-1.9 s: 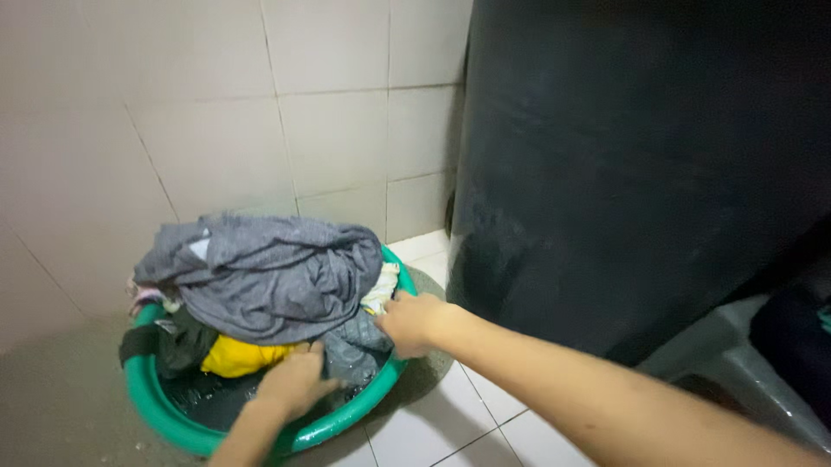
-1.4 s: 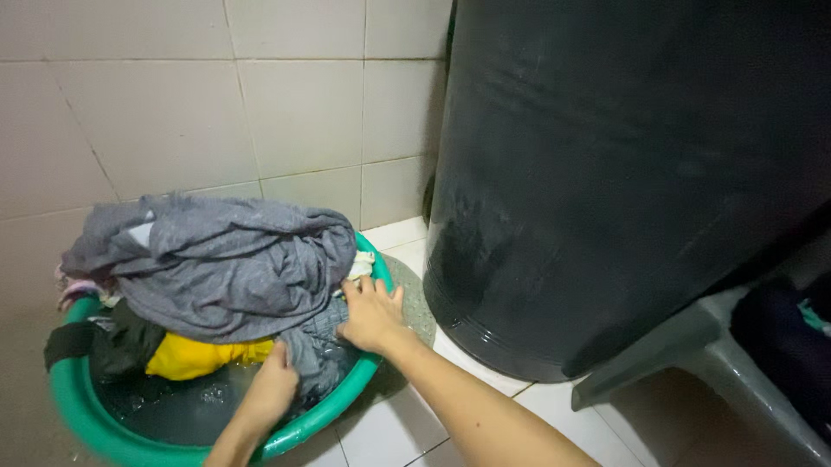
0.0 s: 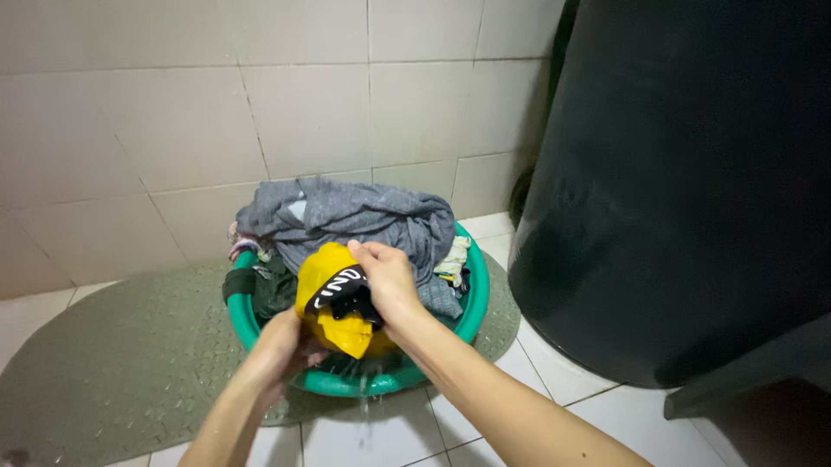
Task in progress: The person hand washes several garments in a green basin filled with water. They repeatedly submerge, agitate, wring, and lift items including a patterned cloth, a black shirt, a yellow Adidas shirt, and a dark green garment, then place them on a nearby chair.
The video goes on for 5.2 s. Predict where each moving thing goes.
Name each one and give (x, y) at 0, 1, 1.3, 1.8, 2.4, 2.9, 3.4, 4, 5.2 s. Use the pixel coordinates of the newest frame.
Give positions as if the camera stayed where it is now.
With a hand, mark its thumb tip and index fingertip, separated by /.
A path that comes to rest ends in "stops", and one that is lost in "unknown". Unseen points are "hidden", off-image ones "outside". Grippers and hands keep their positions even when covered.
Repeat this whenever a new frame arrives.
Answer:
yellow Adidas shirt with black hem: (338, 301) (316, 309) (324, 290) (307, 267) (321, 189) (297, 171) (305, 210) (335, 323) (360, 360)
left hand: (306, 295)/(323, 301) (303, 186)/(302, 184) (300, 227)/(306, 232) (192, 204)/(221, 161) (95, 171)/(108, 123) (38, 86)/(21, 68) outside (243, 347)/(229, 340) (351, 361)/(352, 362)
right hand: (355, 246)/(347, 259) (318, 231)/(325, 236) (368, 99)/(346, 116) (448, 115)/(446, 98) outside (497, 71)/(469, 16) (488, 31)/(472, 46) (419, 274)/(430, 275) (364, 398)/(369, 375)

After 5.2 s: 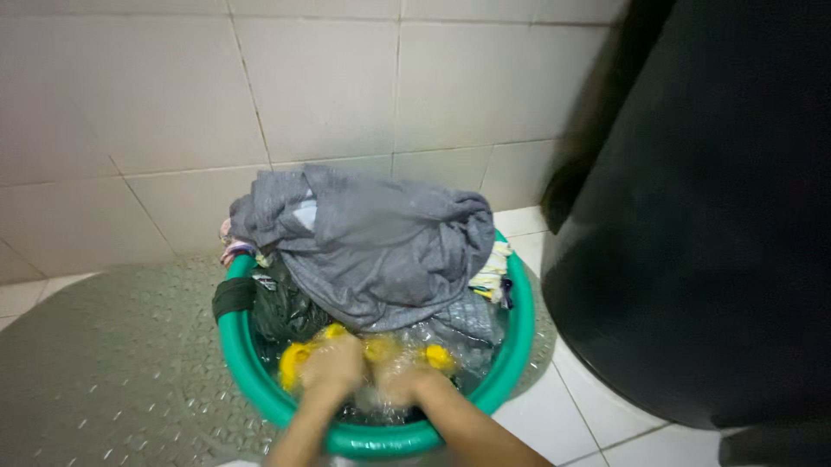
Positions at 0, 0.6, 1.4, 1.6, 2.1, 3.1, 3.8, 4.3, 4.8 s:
yellow Adidas shirt with black hem: (370, 353) (336, 216) (337, 347) (343, 319) (386, 266) (336, 288) (388, 339) (447, 334) (430, 318)
left hand: (362, 359)/(362, 358) (146, 127)/(192, 126) (315, 276)/(349, 281) (245, 245)/(302, 251) (299, 220)/(345, 243) (190, 212)/(200, 214) (337, 366)/(297, 325) (363, 341)/(383, 350) (357, 333)/(341, 303)
right hand: (377, 403)/(381, 373) (464, 244)/(396, 240) (364, 289)/(376, 262) (430, 266)/(401, 271) (452, 214)/(416, 204) (503, 244)/(437, 236) (457, 247)/(429, 235) (504, 202)/(473, 178) (533, 206)/(495, 190)

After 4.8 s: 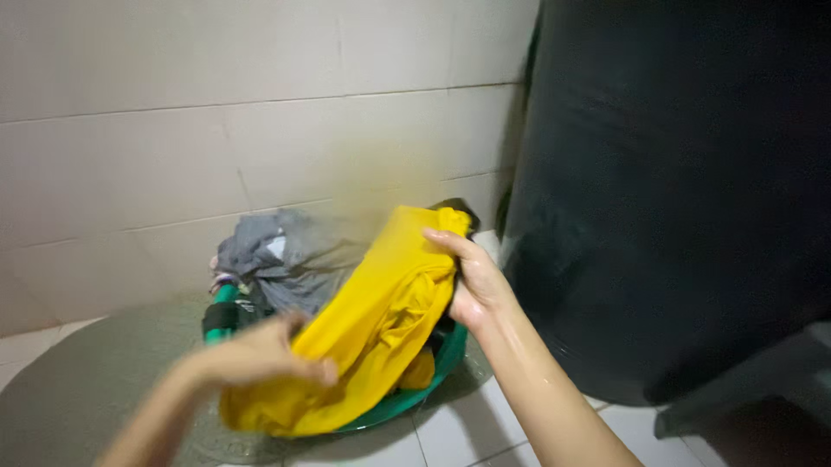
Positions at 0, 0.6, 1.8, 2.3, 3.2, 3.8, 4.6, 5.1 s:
yellow Adidas shirt with black hem: (367, 324) (317, 309) (315, 317) (335, 327) (322, 334) (284, 302) (231, 367) (321, 318)
left hand: (314, 344)/(306, 326) (251, 211)/(272, 220) (207, 334)/(197, 320) (320, 319)/(325, 310) (285, 286)/(293, 289) (206, 199)/(261, 204) (218, 263)/(243, 252) (269, 310)/(281, 309)
right hand: (422, 232)/(401, 224) (366, 306)/(407, 255) (371, 217)/(373, 201) (331, 247)/(323, 212) (360, 274)/(344, 264) (362, 279)/(327, 288) (257, 315)/(240, 343) (406, 337)/(405, 321)

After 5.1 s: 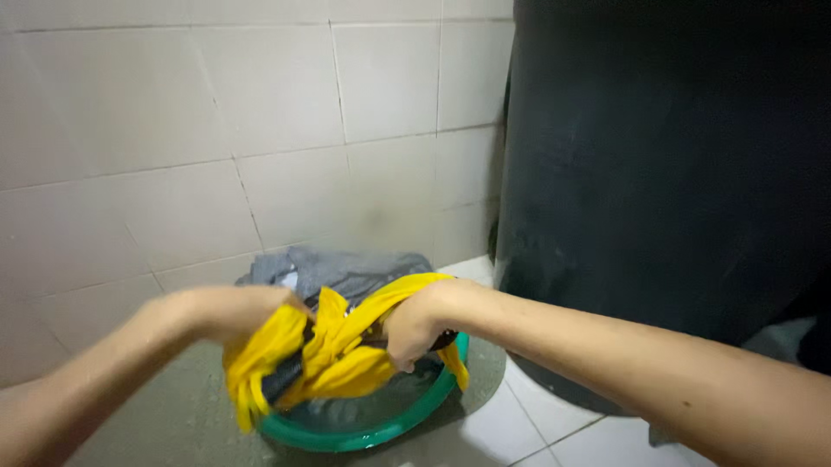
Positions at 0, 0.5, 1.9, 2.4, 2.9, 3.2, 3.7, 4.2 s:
yellow Adidas shirt with black hem: (335, 348) (370, 346) (341, 340) (329, 359) (232, 374) (307, 286) (313, 296) (312, 322)
left hand: (290, 342)/(300, 341) (253, 396)/(305, 381) (212, 388)/(239, 376) (245, 357)/(245, 374) (200, 325)/(179, 315) (206, 328)/(186, 310) (229, 339)/(201, 323) (166, 314)/(165, 304)
right hand: (413, 362)/(411, 349) (455, 298)/(432, 301) (450, 307)/(428, 302) (454, 285)/(436, 272) (356, 402)/(344, 392) (411, 245)/(398, 241) (466, 204)/(442, 186) (455, 214)/(464, 196)

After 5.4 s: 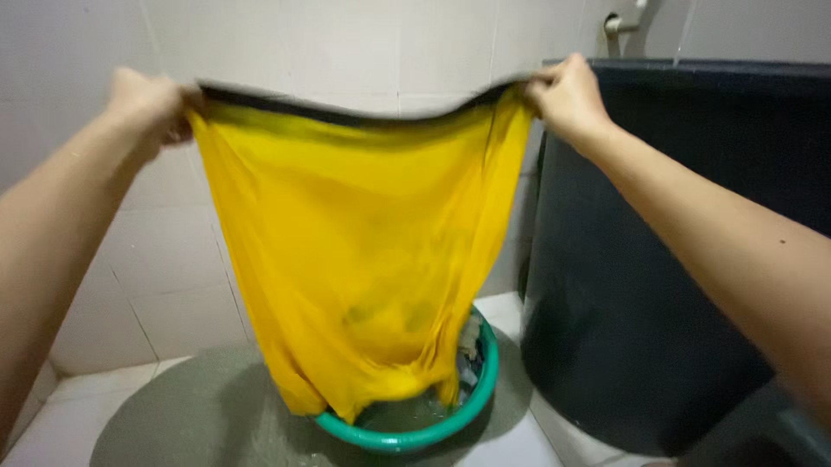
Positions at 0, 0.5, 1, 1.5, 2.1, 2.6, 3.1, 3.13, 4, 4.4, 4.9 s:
yellow Adidas shirt with black hem: (364, 246) (385, 266) (407, 422) (404, 448) (390, 328) (389, 385) (386, 395) (380, 396) (424, 437) (389, 365) (368, 333)
left hand: (205, 94)/(208, 106) (387, 140)/(371, 119) (375, 438)/(372, 415) outside/(372, 465) (341, 246)/(348, 248) (351, 377)/(372, 372) (312, 337)/(321, 343) (303, 337)/(312, 342) (386, 452)/(377, 448) (372, 282)/(375, 293) (272, 311)/(262, 317)
right hand: (513, 99)/(509, 88) (405, 229)/(446, 160) (386, 433)/(396, 401) (402, 456)/(393, 420) (439, 351)/(414, 367) (332, 403)/(341, 360) (451, 349)/(468, 347) (456, 355)/(477, 355) (403, 453)/(392, 433) (379, 413)/(393, 346) (439, 294)/(430, 278)

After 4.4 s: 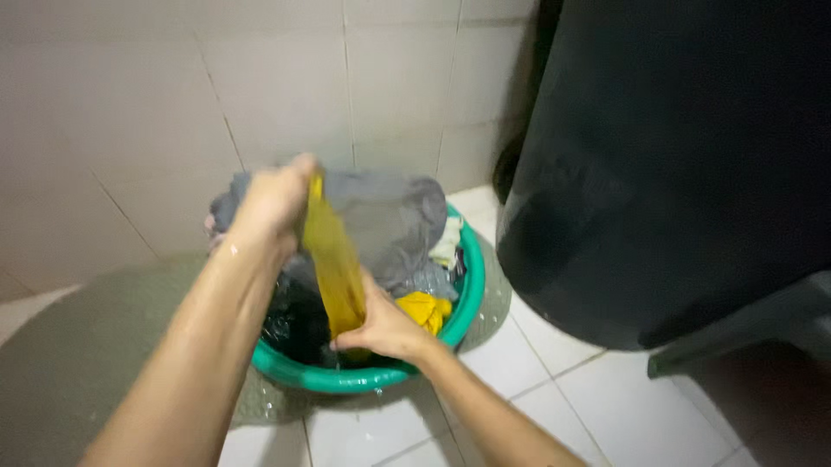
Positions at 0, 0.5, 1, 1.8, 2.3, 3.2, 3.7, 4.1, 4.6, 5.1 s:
yellow Adidas shirt with black hem: (343, 285) (309, 246) (334, 210) (394, 250) (408, 247) (313, 267) (342, 271) (353, 187) (276, 168) (316, 227)
left hand: (310, 174)/(317, 189) (148, 224)/(142, 232) (319, 246)/(316, 218) (344, 309)/(324, 274) (354, 282)/(342, 275) (294, 184)/(300, 196) (216, 250)/(224, 212) (142, 37)/(151, 38) outside (13, 147)/(43, 138)
right hand: (332, 346)/(347, 260) (407, 189)/(393, 166) (400, 153)/(384, 139) (424, 177)/(428, 172) (429, 170)/(450, 171) (305, 298)/(343, 246) (442, 217)/(429, 200) (422, 100)/(426, 88) outside/(514, 8) (568, 85)/(544, 65)

